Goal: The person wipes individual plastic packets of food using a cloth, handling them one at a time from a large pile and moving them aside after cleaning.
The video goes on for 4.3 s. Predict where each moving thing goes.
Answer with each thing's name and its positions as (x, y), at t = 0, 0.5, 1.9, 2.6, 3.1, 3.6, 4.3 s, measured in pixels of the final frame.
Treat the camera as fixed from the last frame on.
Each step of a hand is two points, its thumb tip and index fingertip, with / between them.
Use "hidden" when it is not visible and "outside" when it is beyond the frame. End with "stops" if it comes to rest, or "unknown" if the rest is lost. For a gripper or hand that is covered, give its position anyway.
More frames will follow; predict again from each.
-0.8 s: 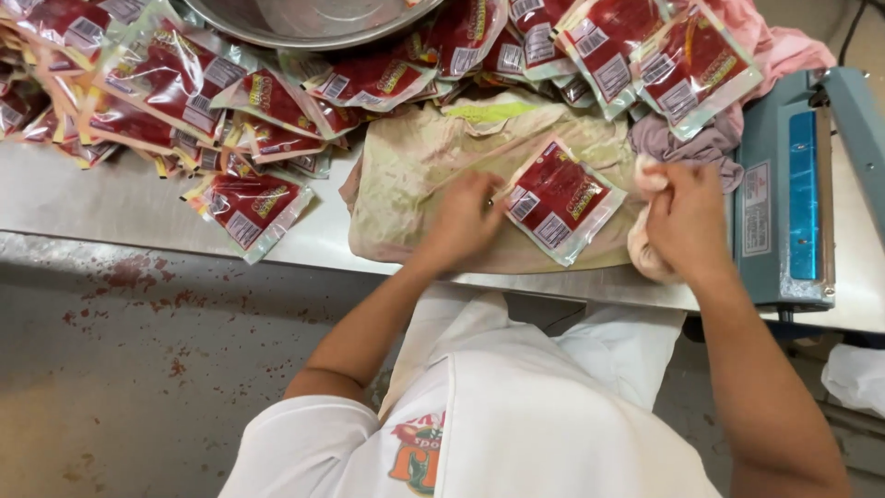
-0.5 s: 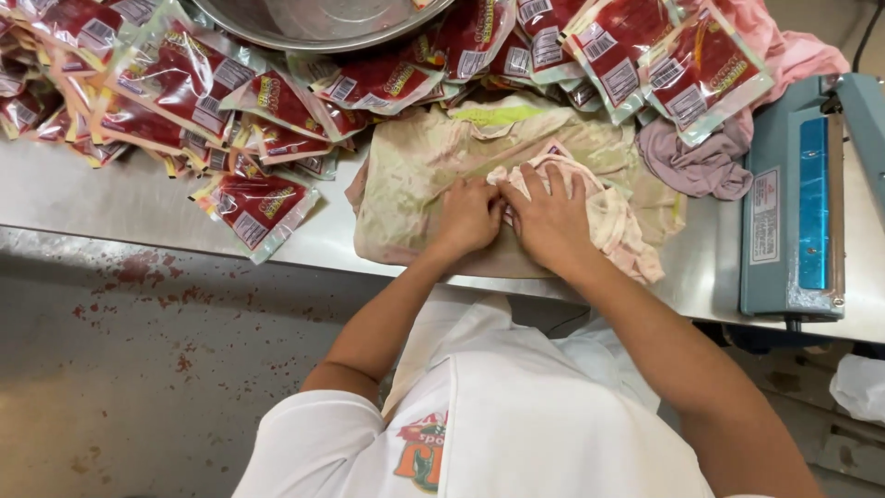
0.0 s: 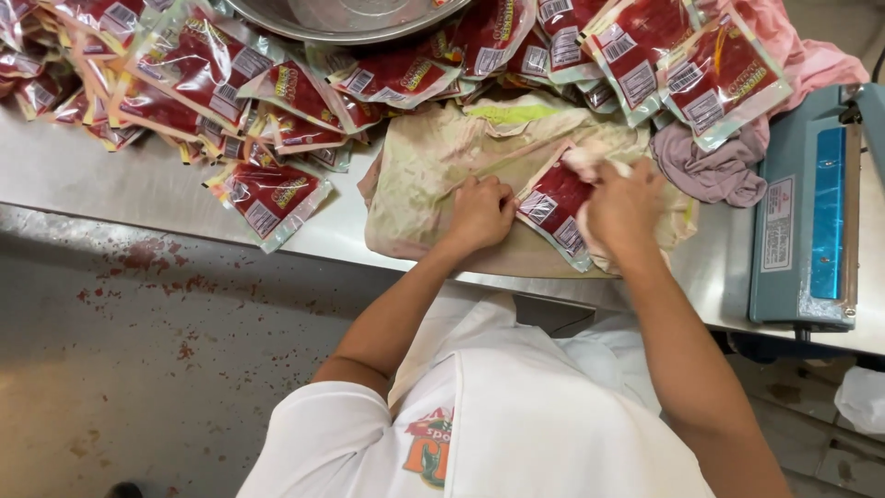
red plastic food packet: (561, 208) (602, 167) outside stops
stained white wiping rag: (608, 194) (648, 242) (646, 236) (641, 236) (645, 231) (654, 245) (680, 249)
red plastic food packet: hidden hidden hidden (394, 2) (398, 0) (454, 79) (556, 222)
left hand: (514, 204)/(508, 210) (584, 130)/(593, 137) (556, 259)/(564, 183) (480, 81)/(466, 45) outside unknown
right hand: (599, 192)/(595, 170) (658, 240)/(659, 226) (658, 235)/(669, 206) (651, 239)/(664, 215) (650, 235)/(662, 211) (633, 219)/(679, 178) (568, 211)/(576, 194)

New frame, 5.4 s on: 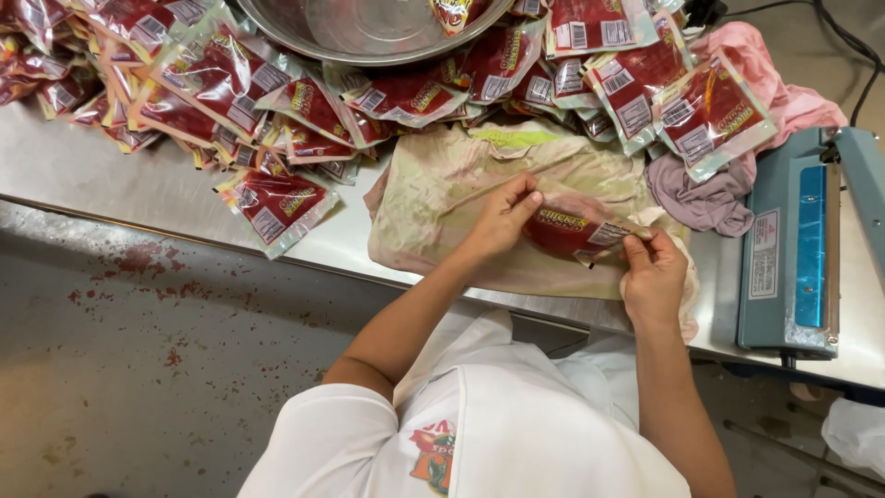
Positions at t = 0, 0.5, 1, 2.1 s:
stained white wiping rag: (678, 270) (678, 270) (678, 270) (625, 258)
left hand: (538, 193)/(543, 197) (526, 201)/(530, 204) (526, 205)/(527, 207) (535, 193)/(531, 195)
right hand: (627, 231)/(627, 234) (626, 237)/(624, 239) (624, 238)/(629, 233) (686, 243)/(700, 215)

